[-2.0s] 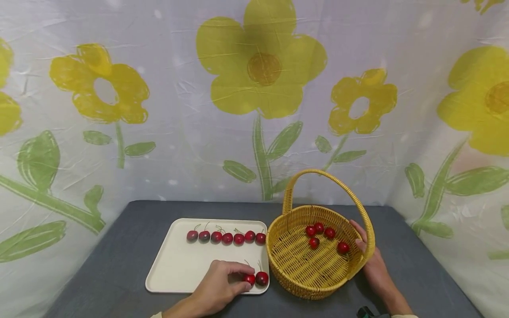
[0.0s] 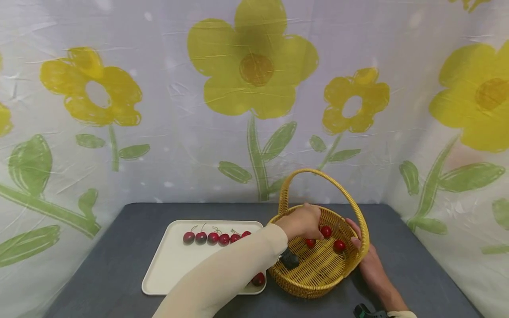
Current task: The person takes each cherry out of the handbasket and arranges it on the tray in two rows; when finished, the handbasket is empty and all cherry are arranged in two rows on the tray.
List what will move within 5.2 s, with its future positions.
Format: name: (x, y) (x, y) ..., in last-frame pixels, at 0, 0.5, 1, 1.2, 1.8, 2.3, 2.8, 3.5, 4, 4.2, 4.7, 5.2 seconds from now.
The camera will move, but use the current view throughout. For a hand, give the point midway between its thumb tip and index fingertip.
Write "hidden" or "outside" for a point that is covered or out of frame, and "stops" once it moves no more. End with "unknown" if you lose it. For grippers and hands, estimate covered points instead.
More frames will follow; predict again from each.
red cherry: (311, 242) (310, 238) (308, 234) (307, 233) (282, 234) (229, 257) (220, 277) (230, 280) stops
left hand: (311, 235) (307, 242) (313, 234) (315, 223) (278, 232) (228, 254) (219, 276) (229, 279) (231, 278) (230, 278) (232, 269) (283, 253)

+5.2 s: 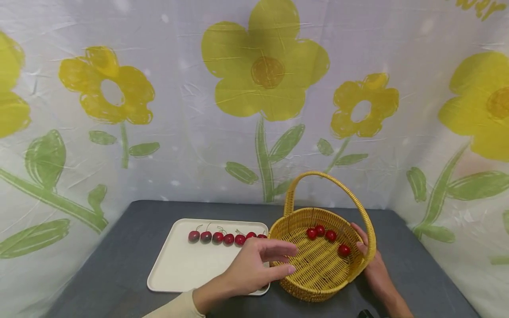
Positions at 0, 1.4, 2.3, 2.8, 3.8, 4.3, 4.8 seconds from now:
red cherry: (344, 251) (344, 251) (334, 255) (331, 255) (224, 261) (206, 276) (219, 282)
left hand: (289, 255) (344, 233) (329, 257) (325, 257) (225, 260) (206, 274) (218, 281)

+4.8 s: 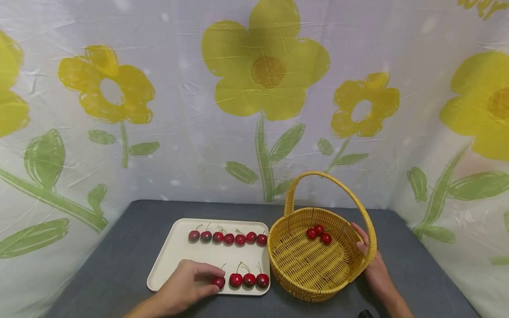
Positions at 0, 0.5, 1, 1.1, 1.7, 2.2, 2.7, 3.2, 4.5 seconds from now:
left hand: (218, 281) (223, 281) (224, 280) (224, 279) (221, 253) (283, 228) (326, 223) (327, 233) (319, 246)

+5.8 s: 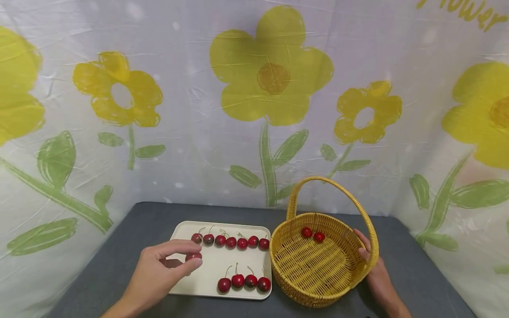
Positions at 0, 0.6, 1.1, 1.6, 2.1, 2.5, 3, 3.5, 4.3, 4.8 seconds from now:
red cherry: (193, 258) (191, 269) (199, 281) (206, 283) stops
red cherry: (319, 237) (319, 237) (319, 237) (319, 237) (319, 237) (319, 237) (319, 237) (319, 237) (321, 244) (323, 248)
left hand: (197, 253) (192, 265) (201, 281) (208, 283) (212, 283) (212, 281) (230, 252) (295, 240) (323, 233) (316, 248)

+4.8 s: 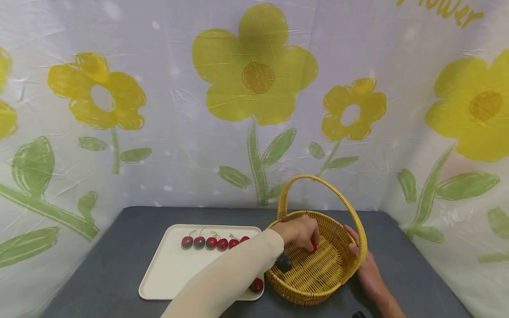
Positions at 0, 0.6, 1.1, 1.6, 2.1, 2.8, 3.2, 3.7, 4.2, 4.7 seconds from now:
red cherry: (314, 246) (314, 237) (236, 231) (182, 258) (171, 280) (183, 284) stops
left hand: (308, 245) (311, 238) (238, 230) (184, 255) (173, 278) (185, 282) (189, 284) (190, 284) (190, 258) (253, 242)

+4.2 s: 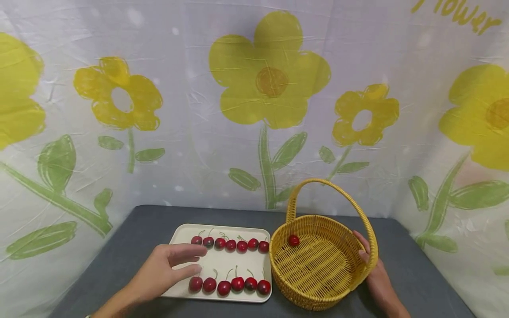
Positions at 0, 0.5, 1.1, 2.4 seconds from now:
red cherry: (293, 240) (293, 240) hidden (306, 255)
left hand: (200, 257) (262, 243) (312, 241) (308, 252)

